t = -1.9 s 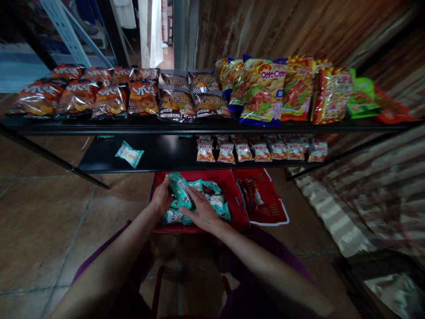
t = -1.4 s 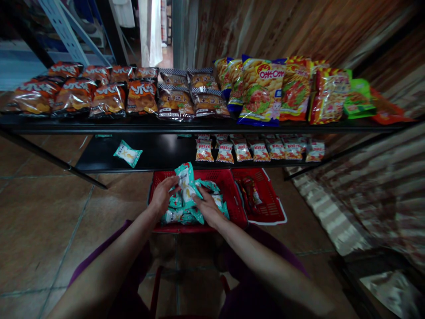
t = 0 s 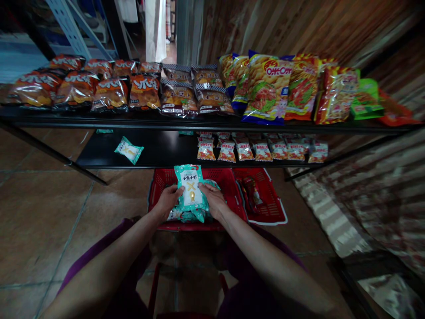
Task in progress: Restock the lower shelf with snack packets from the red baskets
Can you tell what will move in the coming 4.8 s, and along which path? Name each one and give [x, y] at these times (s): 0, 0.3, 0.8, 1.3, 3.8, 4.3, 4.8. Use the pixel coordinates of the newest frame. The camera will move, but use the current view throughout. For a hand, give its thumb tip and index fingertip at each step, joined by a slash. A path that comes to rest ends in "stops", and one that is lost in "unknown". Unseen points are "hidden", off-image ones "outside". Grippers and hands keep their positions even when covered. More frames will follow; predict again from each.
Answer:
teal and white snack packet: [191, 187] [185, 183] [186, 185] [186, 186] [188, 140] stops
left hand: [187, 186]/[186, 189] [182, 182]/[181, 185] [182, 188]/[181, 185] [182, 189]/[181, 185] [183, 142]/[180, 134] stops
right hand: [197, 183]/[197, 185] [194, 189]/[196, 186] [193, 191]/[194, 189] [194, 196]/[195, 191] [190, 145]/[190, 142] stops

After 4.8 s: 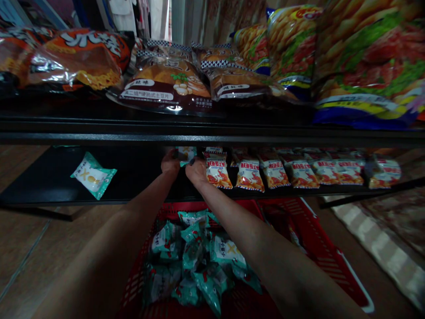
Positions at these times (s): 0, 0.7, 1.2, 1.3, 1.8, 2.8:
left hand: [179, 159]/[177, 151] [174, 163]/[175, 158] [185, 226]/[192, 218] [186, 244]/[193, 232] [200, 257]/[206, 242] [227, 261]/[226, 245]
right hand: [190, 165]/[189, 161] [188, 174]/[187, 162] [196, 240]/[184, 219] [197, 257]/[184, 235] [206, 263]/[189, 250] [226, 255]/[209, 259]

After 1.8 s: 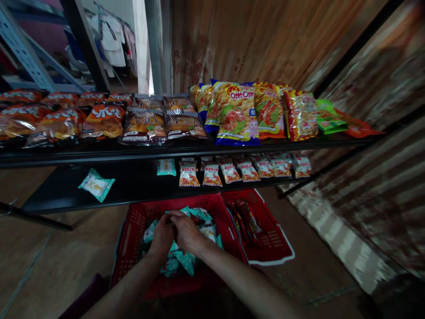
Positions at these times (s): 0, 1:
left hand: [171, 225]/[176, 218] [180, 217]/[183, 213]
right hand: [175, 228]/[165, 223] [182, 217]/[174, 221]

